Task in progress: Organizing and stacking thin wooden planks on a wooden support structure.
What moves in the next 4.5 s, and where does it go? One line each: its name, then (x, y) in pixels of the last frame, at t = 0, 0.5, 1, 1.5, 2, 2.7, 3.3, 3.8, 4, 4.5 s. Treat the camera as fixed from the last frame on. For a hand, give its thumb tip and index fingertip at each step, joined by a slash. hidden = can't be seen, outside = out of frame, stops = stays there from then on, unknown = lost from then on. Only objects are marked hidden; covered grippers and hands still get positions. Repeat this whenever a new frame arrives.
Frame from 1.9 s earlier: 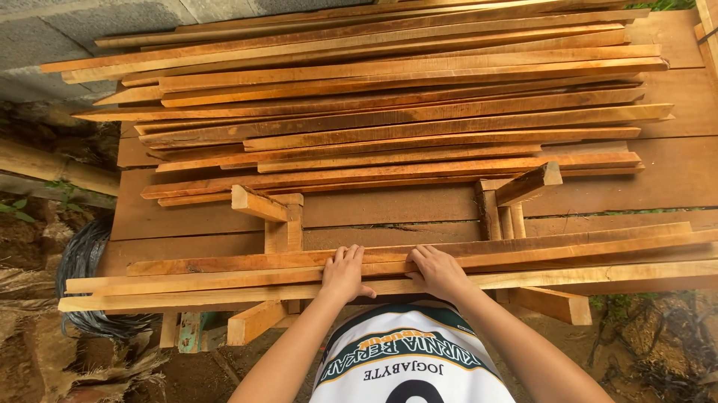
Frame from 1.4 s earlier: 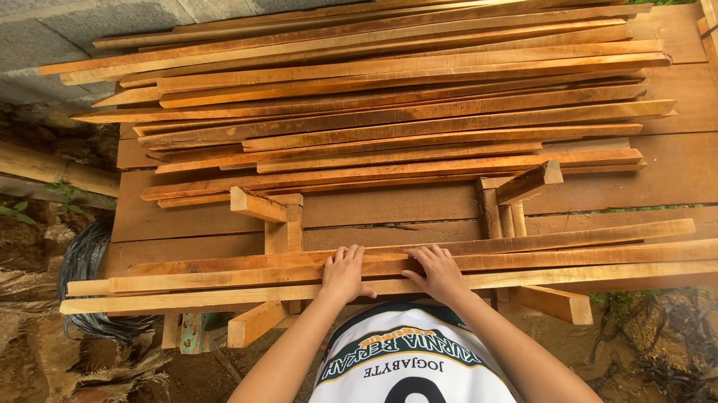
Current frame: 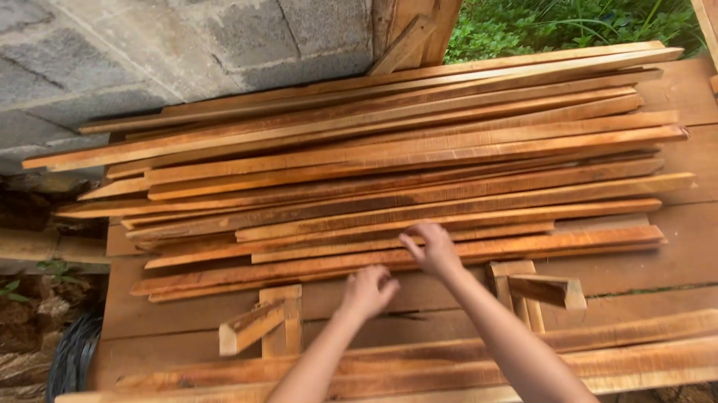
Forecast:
pale yellow wooden plank: (365, 115) (365, 115) (374, 123) (388, 170) (401, 236) (399, 359) (404, 352) (401, 362) (403, 360) (401, 355)
long orange plank with angled tip: (342, 110) (342, 110) (355, 130) (366, 183) (367, 200) (368, 224) stops
left hand: (396, 284)/(389, 280) (327, 121)/(303, 107) (312, 142)/(309, 124) (331, 197)/(321, 174) (360, 255)/(330, 243) (383, 366)/(358, 360) (380, 361)/(367, 344) (386, 388)/(371, 336) stops
right hand: (402, 240)/(405, 233) (409, 112)/(420, 83) (423, 130)/(426, 110) (452, 188)/(455, 160) (459, 247)/(475, 221) (435, 359)/(436, 332) (426, 344)/(430, 330) (422, 366)/(430, 340) (421, 365)/(428, 338) (427, 352)/(431, 337)

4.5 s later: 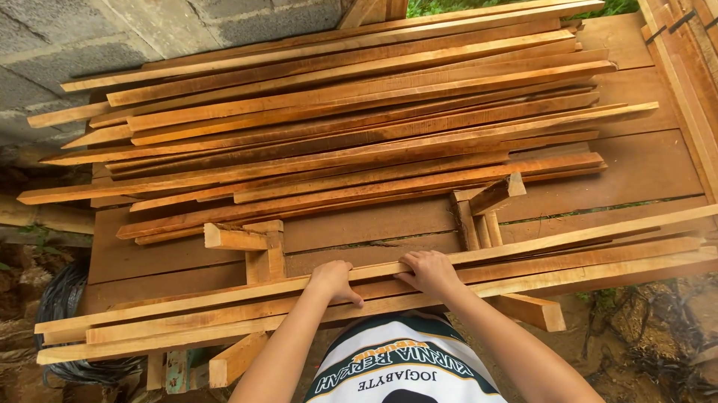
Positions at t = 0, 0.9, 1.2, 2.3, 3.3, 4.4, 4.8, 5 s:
orange wooden plank: (393, 288) (393, 288) (387, 288) (386, 234) (386, 244) stops
pale yellow wooden plank: (376, 271) (364, 250) (370, 244) (370, 244) (357, 261) (364, 280) (366, 283) (370, 289)
left hand: (362, 307)/(349, 272) (374, 308)/(369, 290) (375, 305)/(371, 284) (375, 266)/(360, 253) (375, 273)/(364, 256) (351, 270)/(347, 277) (357, 271)/(353, 273) (361, 269)/(355, 276)
right hand: (401, 275)/(404, 262) (390, 251)/(388, 237) (394, 301)/(395, 279) (387, 246)/(391, 232) (378, 274)/(381, 251) (392, 287)/(393, 268) (395, 291)/(393, 270) (396, 298)/(392, 277)

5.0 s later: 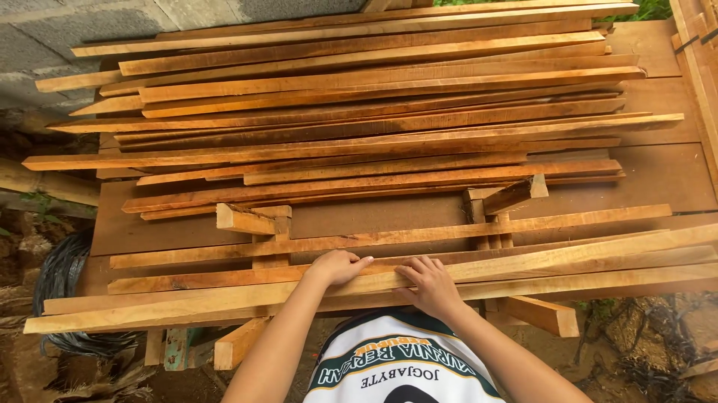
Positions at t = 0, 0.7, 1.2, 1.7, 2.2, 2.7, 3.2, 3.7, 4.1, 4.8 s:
orange wooden plank: (390, 237) (390, 237) (390, 237) (390, 237) (390, 237) (390, 237) (390, 237) (390, 237) (396, 239) (393, 252)
left hand: (368, 259)/(359, 266) (368, 263)/(360, 261) (364, 270)/(356, 258) (362, 271)/(355, 260) (373, 310)/(363, 264) (371, 306)/(364, 261) (373, 305)/(363, 260) (369, 311)/(367, 269) (369, 311)/(367, 267) (373, 306)/(365, 258)
right hand: (399, 291)/(397, 270) (407, 286)/(408, 272) (389, 260)/(397, 252) (388, 261)/(394, 257) (399, 291)/(402, 272) (401, 296)/(406, 282) (389, 288)/(391, 276) (386, 249)/(391, 231) (383, 247)/(398, 239) (389, 262)/(397, 245)

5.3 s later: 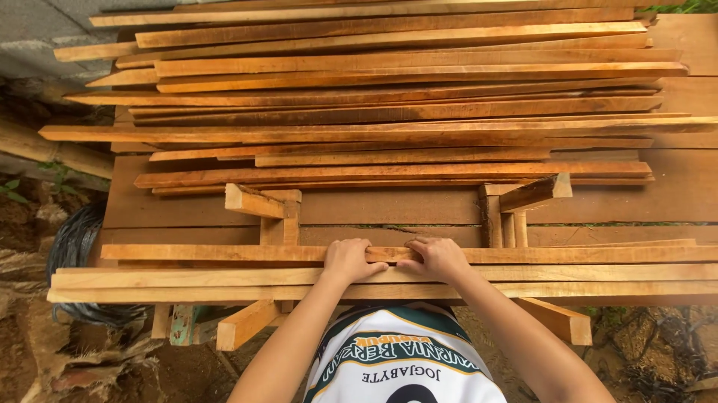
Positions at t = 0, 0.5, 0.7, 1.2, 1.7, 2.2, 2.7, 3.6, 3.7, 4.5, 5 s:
left hand: (384, 266)/(369, 249) (378, 278)/(365, 253) (375, 289)/(362, 257) (376, 283)/(363, 257) (379, 276)/(369, 248) (373, 283)/(366, 252) (376, 284)/(370, 250) (369, 302)/(373, 246) stops
right hand: (401, 263)/(410, 247) (401, 269)/(405, 251) (402, 265)/(404, 250) (398, 267)/(407, 254) (391, 262)/(393, 246) (390, 271)/(390, 253) (383, 295)/(393, 249) (384, 257)/(398, 246) (385, 255)/(400, 249) (374, 270)/(399, 254) (375, 265)/(400, 255)

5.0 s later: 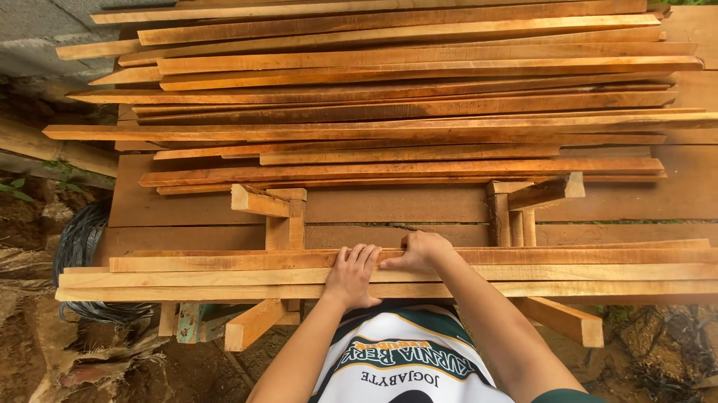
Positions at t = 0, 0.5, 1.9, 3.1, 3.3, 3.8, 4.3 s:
long pale wooden plank: (393, 290) (393, 290) (393, 290) (391, 294) (389, 295) (387, 280) (390, 257)
orange wooden plank: (404, 257) (404, 257) (404, 257) (405, 260) (403, 261) (401, 248) (401, 225)
dark brown-orange wooden plank: (402, 250) hidden (418, 252) (403, 252) (400, 252) (399, 240) (402, 216)
pale yellow wooden plank: (393, 274) (393, 274) (393, 274) (393, 278) (390, 279) (388, 265) (391, 241)
left hand: (375, 301)/(379, 248) (375, 299)/(381, 244) (344, 286)/(351, 289) (328, 279)/(338, 275) (326, 278)/(340, 275) (324, 265)/(335, 262) (326, 238)/(338, 237)
right hand: (382, 268)/(407, 257) (434, 266)/(433, 263) (484, 286)/(472, 308) (491, 275)/(471, 270) (489, 273)/(470, 269) (483, 255)/(467, 254) (483, 229)/(466, 232)

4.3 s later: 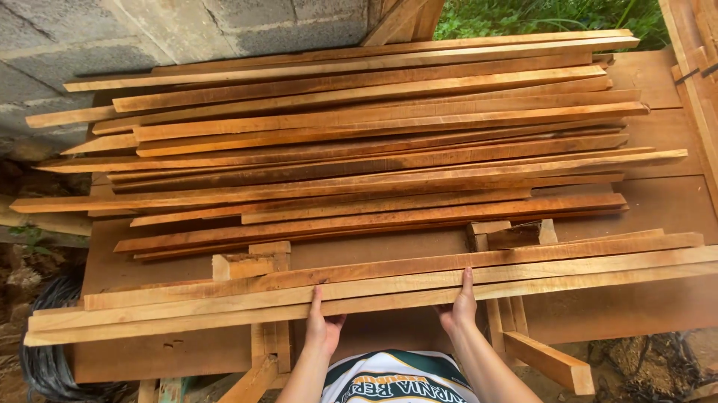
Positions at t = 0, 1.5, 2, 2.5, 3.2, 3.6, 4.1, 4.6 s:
left hand: (315, 290)/(328, 286) (365, 321)/(343, 284) (351, 313)/(345, 282) (357, 309)/(348, 283) (339, 301)/(345, 284) (349, 308)/(354, 288) (355, 319)/(354, 300) (356, 318)/(354, 299)
right hand: (470, 269)/(454, 271) (408, 295)/(410, 275) (407, 295)/(416, 280) (410, 298)/(412, 283) (422, 300)/(416, 281) (421, 305)/(416, 285) (413, 315)/(411, 298) (415, 312)/(407, 293)

